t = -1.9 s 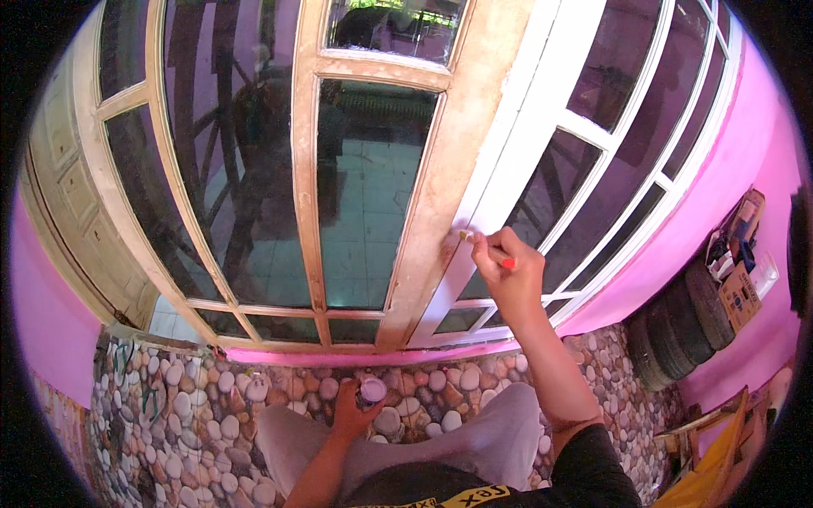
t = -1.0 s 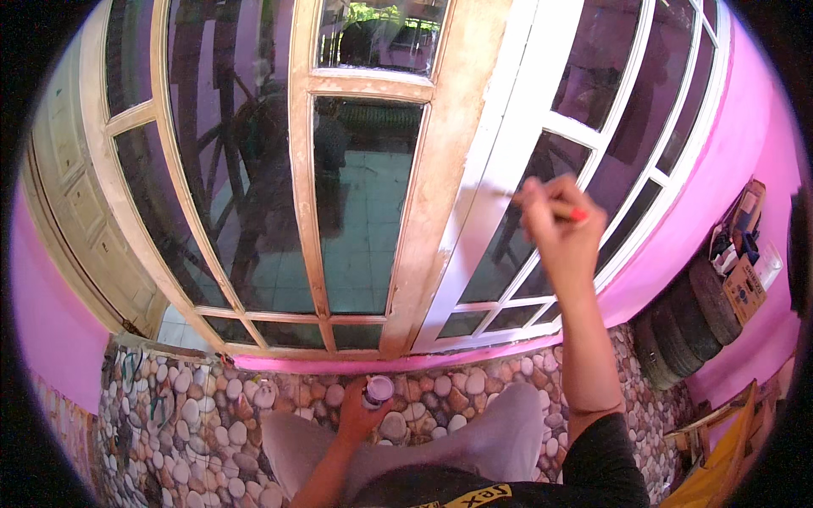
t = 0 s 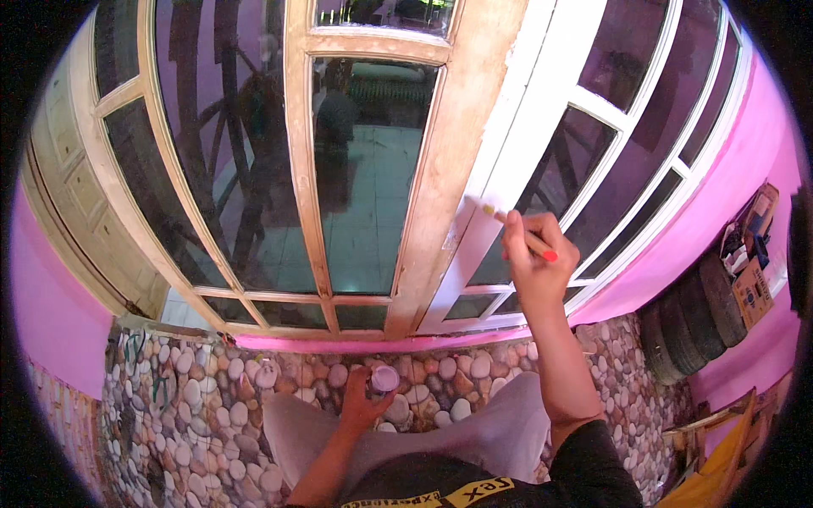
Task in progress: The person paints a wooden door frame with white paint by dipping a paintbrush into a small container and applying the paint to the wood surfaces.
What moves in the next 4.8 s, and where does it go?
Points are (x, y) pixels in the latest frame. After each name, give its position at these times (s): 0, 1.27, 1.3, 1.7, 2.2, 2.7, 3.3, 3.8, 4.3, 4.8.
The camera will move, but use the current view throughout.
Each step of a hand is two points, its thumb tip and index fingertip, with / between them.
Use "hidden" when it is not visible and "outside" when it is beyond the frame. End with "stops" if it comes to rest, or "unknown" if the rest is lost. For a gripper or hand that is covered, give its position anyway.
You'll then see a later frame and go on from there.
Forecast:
wooden paintbrush with red tip: (516, 229) (434, 349) (435, 348) (447, 347) (460, 345) (478, 308) (469, 296) (476, 284) (488, 255) (486, 259)
small paint container: (382, 381) (401, 360) (402, 359) (407, 355) (414, 345) (415, 332) (378, 368) (382, 375) stops
left hand: (394, 393)/(372, 369) (412, 375)/(389, 345) (412, 374)/(389, 344) (417, 373)/(393, 339) (426, 362)/(401, 331) (427, 345)/(403, 316) (393, 379)/(367, 354) (393, 387)/(371, 364) stops
right hand: (505, 224)/(512, 238) (431, 350)/(433, 346) (431, 349)/(434, 345) (441, 347)/(444, 345) (470, 337)/(468, 339) (493, 309)/(487, 307) (465, 298)/(469, 293) (468, 281)/(476, 278) (481, 259)/(488, 255) (480, 260)/(491, 259)

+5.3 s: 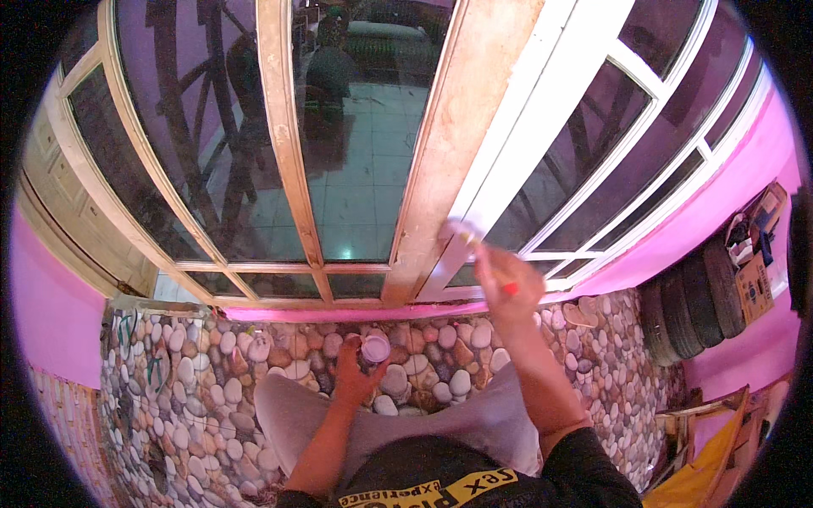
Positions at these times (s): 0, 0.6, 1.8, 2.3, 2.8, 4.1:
wooden paintbrush with red tip: (481, 254) (459, 279) (469, 259) (446, 289) (444, 289) (464, 265)
right hand: (477, 253)/(486, 248) (453, 277)/(460, 270) (460, 258)/(466, 252) (447, 294)/(450, 283) (447, 303)/(442, 286) (464, 273)/(464, 259)

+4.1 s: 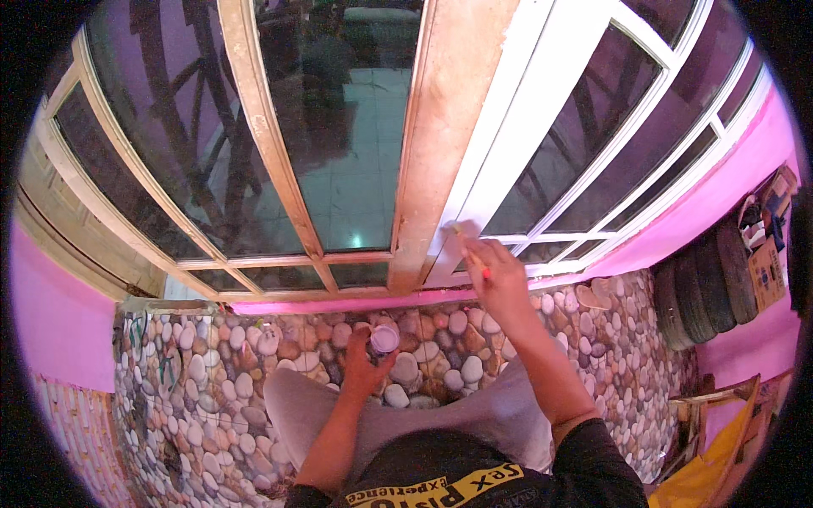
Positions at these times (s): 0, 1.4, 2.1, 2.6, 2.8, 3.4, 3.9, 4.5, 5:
wooden paintbrush with red tip: (469, 250) (464, 308) (484, 309) (447, 319) (441, 318) (444, 317) (461, 312) (458, 295) (459, 294)
small paint container: (382, 339) (400, 322) (415, 326) (415, 323) (416, 324) (415, 324) (414, 321) (393, 319) (389, 318)
left hand: (395, 354)/(371, 330) (412, 336)/(390, 305) (422, 343)/(402, 307) (420, 339)/(405, 307) (422, 340)/(406, 309) (419, 340)/(404, 308) (419, 337)/(402, 305) (403, 332)/(381, 303) (400, 334)/(376, 303)
right hand: (470, 259)/(469, 244) (463, 308)/(466, 302) (492, 307)/(488, 306) (442, 322)/(446, 316) (437, 322)/(441, 315) (440, 318)/(443, 313) (475, 302)/(473, 304) (468, 294)/(464, 292) (466, 294)/(462, 291)

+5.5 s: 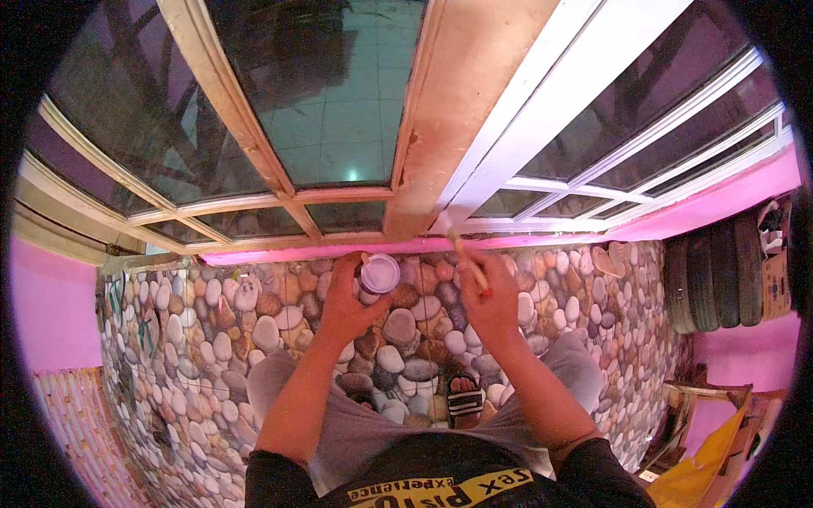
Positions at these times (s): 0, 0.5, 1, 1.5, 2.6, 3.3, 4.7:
wooden paintbrush with red tip: (464, 254) (473, 227) (479, 209) (441, 241) (435, 237) (436, 255) (433, 248)
small paint container: (379, 276) (381, 277) (381, 280) (383, 281) (374, 294) (371, 293) (379, 288)
left hand: (385, 294)/(362, 254) (392, 295)/(366, 255) (393, 298)/(368, 257) (393, 302)/(370, 259) (386, 312)/(360, 277) (385, 312)/(359, 275) (389, 308)/(364, 271)
right hand: (463, 263)/(466, 248) (474, 257)/(474, 234) (480, 235)/(479, 212) (443, 258)/(438, 240) (440, 254)/(435, 239) (442, 271)/(433, 249) (436, 262)/(431, 245)

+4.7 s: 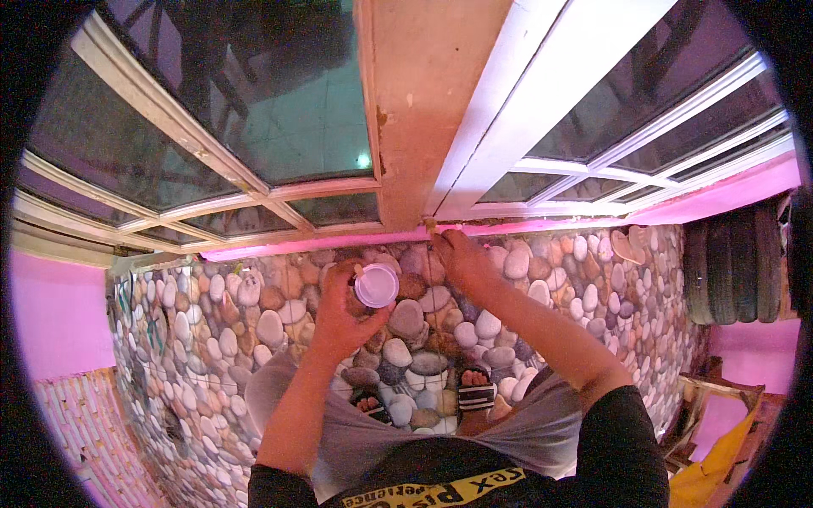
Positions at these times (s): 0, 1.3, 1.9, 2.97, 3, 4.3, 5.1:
wooden paintbrush with red tip: (437, 237) (461, 238) (434, 249) (480, 273) (482, 275) (433, 308) (462, 286)
small paint container: (375, 286) (373, 290) (370, 289) (373, 287) (373, 286) (397, 289) (391, 283)
left hand: (387, 306)/(358, 268) (386, 311)/(358, 272) (385, 309)/(358, 269) (385, 306)/(358, 268) (385, 305)/(359, 268) (403, 309)/(380, 266) (397, 304)/(376, 261)
right hand: (440, 253)/(434, 234) (459, 257)/(454, 237) (444, 262)/(436, 244) (482, 287)/(484, 263) (485, 291)/(488, 269) (435, 314)/(439, 302) (484, 283)/(475, 280)

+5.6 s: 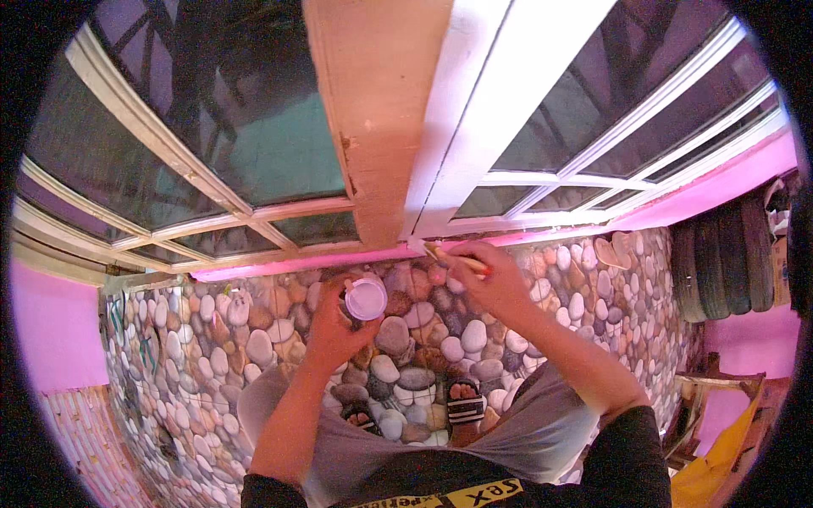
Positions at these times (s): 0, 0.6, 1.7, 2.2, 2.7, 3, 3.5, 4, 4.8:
wooden paintbrush with red tip: (448, 258) (428, 238) (415, 241) (446, 251) (477, 196) (466, 241) (563, 101) (470, 260) (432, 271)
small paint container: (365, 301) (366, 305) (367, 305) (367, 304) (366, 303) (367, 303) (359, 295) (355, 312) (360, 348)
left hand: (379, 320)/(353, 280) (379, 322)/(351, 287) (378, 325)/(352, 284) (378, 324)/(352, 284) (377, 323)/(352, 285) (381, 321)/(355, 283) (375, 315)/(345, 274) (369, 333)/(340, 292) (376, 368)/(348, 325)
right hand: (454, 264)/(455, 253) (427, 249)/(429, 236) (419, 257)/(417, 242) (447, 265)/(446, 240) (477, 218)/(476, 191) (474, 252)/(471, 229) (568, 132)/(573, 97) (473, 269)/(470, 245) (430, 278)/(430, 264)

